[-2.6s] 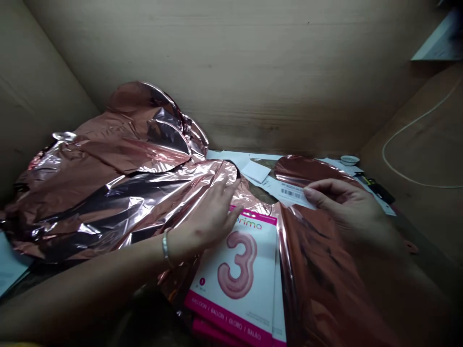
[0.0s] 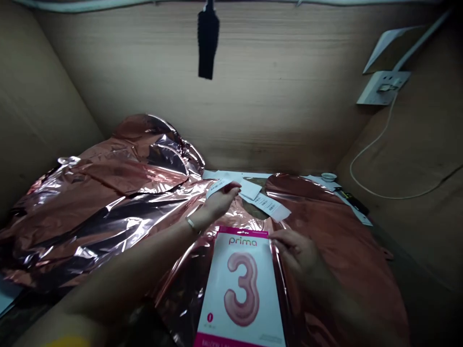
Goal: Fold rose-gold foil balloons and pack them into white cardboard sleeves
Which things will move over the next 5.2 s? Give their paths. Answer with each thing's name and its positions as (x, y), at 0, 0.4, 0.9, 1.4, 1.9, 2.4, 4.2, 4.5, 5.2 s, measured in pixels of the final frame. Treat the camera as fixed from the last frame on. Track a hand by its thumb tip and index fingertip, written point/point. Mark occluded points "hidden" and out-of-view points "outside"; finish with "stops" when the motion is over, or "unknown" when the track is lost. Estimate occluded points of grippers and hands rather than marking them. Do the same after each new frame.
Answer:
stack of pink-and-white balloon packs: (242, 289) (242, 289) (242, 289) (242, 289) (242, 289) (242, 289) hidden (246, 296) (238, 307)
white barcode sticker: (219, 187) (248, 169) (246, 168) (247, 168) (252, 145) (254, 205) hidden hidden (196, 242)
white paper band strip: (235, 174) (235, 174) (239, 171) (240, 172) (272, 154) (319, 283) (310, 289) (273, 310) (292, 289)
left hand: (237, 190)/(243, 191) (253, 172)/(251, 168) (251, 173)/(249, 171) (251, 175)/(249, 172) (266, 163)/(261, 159) (279, 259)/(271, 252) unknown
right hand: (277, 242)/(268, 239) (286, 234)/(279, 235) (285, 232)/(278, 236) (284, 234)/(279, 237) (283, 234)/(278, 235) (319, 261)/(327, 269) (306, 264)/(304, 273) (271, 280)/(260, 288) (308, 279)/(314, 288)

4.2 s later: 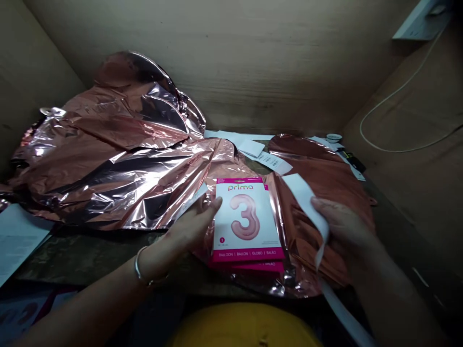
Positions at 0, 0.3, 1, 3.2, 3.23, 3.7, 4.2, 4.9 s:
stack of pink-and-white balloon packs: hidden (249, 224) (244, 229) stops
white barcode sticker: hidden hidden (205, 178) (185, 204) (191, 203) (211, 203) (184, 219) (211, 248)
white paper band strip: (311, 207) (273, 226) (302, 190) hidden hidden (254, 212) (241, 216) (241, 225)
right hand: (304, 200)/(300, 209) (272, 212)/(261, 221) (309, 203)/(310, 214) unknown

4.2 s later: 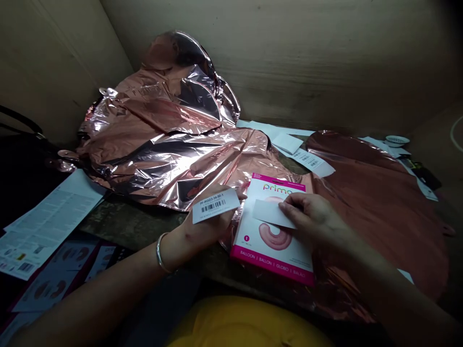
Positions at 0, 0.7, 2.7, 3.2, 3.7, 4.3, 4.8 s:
stack of pink-and-white balloon packs: (275, 227) (274, 226) (310, 255) (325, 256) (285, 243) stops
white barcode sticker: (215, 205) (237, 239) hidden hidden (220, 223) (253, 240) (245, 225)
white paper band strip: (273, 213) (271, 222) (306, 246) (331, 246) (286, 234) (290, 241) (272, 232)
left hand: (238, 206)/(243, 200) (251, 248)/(262, 226) (303, 235)/(291, 213) (278, 222)/(284, 230) (255, 216)/(251, 214) (258, 229)/(256, 239) (257, 219)/(258, 233)
right hand: (280, 204)/(285, 217) (282, 226)/(275, 215) (332, 250)/(307, 226) (338, 247)/(314, 224) (296, 236)/(289, 225) (306, 248)/(305, 229) (276, 262)/(273, 230)

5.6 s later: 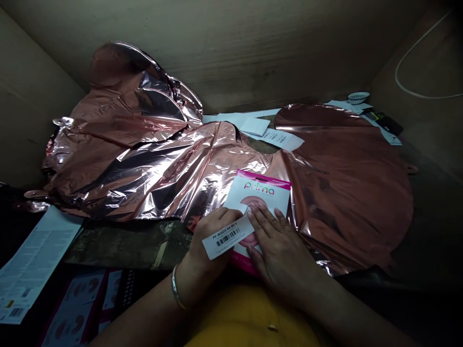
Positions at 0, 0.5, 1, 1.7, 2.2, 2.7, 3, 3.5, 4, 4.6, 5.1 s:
stack of pink-and-white balloon packs: (257, 218) (254, 220) (254, 221) (251, 218) (248, 222) (246, 213) (230, 207) (229, 207) (228, 211) (232, 209) (240, 208)
white barcode sticker: (227, 237) (204, 216) (205, 209) (200, 210) hidden hidden hidden hidden hidden hidden hidden
white paper band strip: (248, 220) (242, 217) (242, 221) (233, 216) (233, 214) (226, 209) (215, 205) (295, 198) (293, 202) (295, 203) (287, 194)
long white paper strip: hidden hidden hidden hidden hidden (264, 213) (297, 205) (317, 117) (270, 118) (279, 131) (279, 131)
left hand: (240, 221)/(243, 225) (233, 210)/(230, 205) (234, 214)/(233, 216) (214, 202)/(215, 200) (234, 204)/(226, 209) (233, 200)/(234, 189) (216, 198)/(220, 187) (218, 199)/(220, 191) (217, 198)/(223, 191) (224, 199)/(225, 193) (232, 199)/(229, 193)
right hand: (251, 242)/(247, 213) (253, 243)/(248, 213) (241, 234)/(242, 208) (241, 235)/(238, 215) (242, 239)/(236, 216) (290, 214)/(292, 177) (295, 211)/(287, 206) (312, 75)/(312, 80) (273, 112)/(275, 109) (306, 200)/(314, 201) (281, 184)/(278, 175)

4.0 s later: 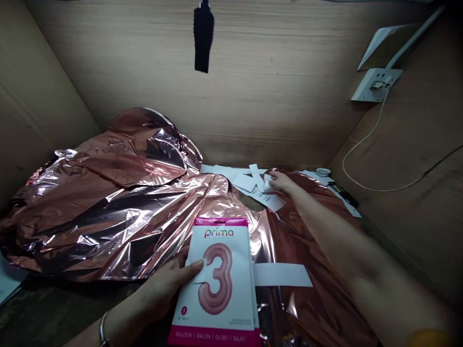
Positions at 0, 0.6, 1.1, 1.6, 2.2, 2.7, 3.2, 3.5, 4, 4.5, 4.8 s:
stack of pink-and-white balloon packs: (216, 280) (221, 277) (228, 276) (230, 285) (232, 284) (232, 275) stops
white barcode sticker: hidden hidden hidden (199, 259) (169, 275) (181, 281) (202, 289) (203, 299) (209, 304) (198, 325) (202, 339)
white paper band strip: (281, 275) (283, 275) (275, 267) (232, 277) (220, 278) (212, 278) (227, 275) (233, 272) (227, 275) (220, 274) (222, 272)
long white paper strip: (260, 180) (268, 193) stops
left hand: (207, 263)/(213, 252) (214, 265)/(215, 255) (222, 265)/(219, 254) (218, 268)/(212, 258) (198, 271)/(198, 274) (211, 275)/(203, 279) (212, 277)/(212, 291) (215, 278)/(216, 287) (224, 282)/(215, 297) (220, 312)/(220, 301) (219, 316)/(223, 287)
right hand: (262, 177)/(264, 174) (293, 271)/(302, 273) (270, 258)/(267, 247) (227, 290)/(229, 272) (228, 278)/(226, 266) (221, 318)/(218, 276) (221, 324)/(216, 276) (226, 318)/(219, 286) (224, 320)/(225, 269) (228, 325)/(221, 277) (233, 311)/(223, 276)

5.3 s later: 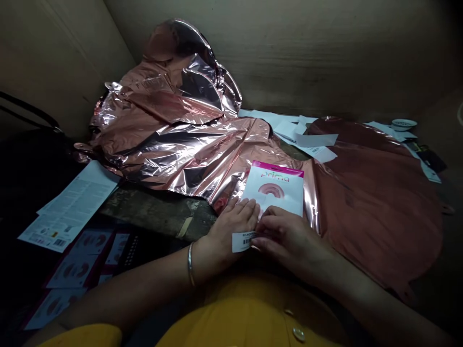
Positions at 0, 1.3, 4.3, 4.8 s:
stack of pink-and-white balloon packs: (272, 202) (233, 198) outside outside
white barcode sticker: (245, 241) (266, 200) hidden hidden
white paper band strip: (271, 203) (253, 197) hidden hidden
left hand: (256, 226)/(259, 209) (260, 223)/(260, 211) (33, 341)/(35, 345) (51, 326)/(49, 330)
right hand: (257, 240)/(258, 241) (269, 200)/(272, 207) unknown

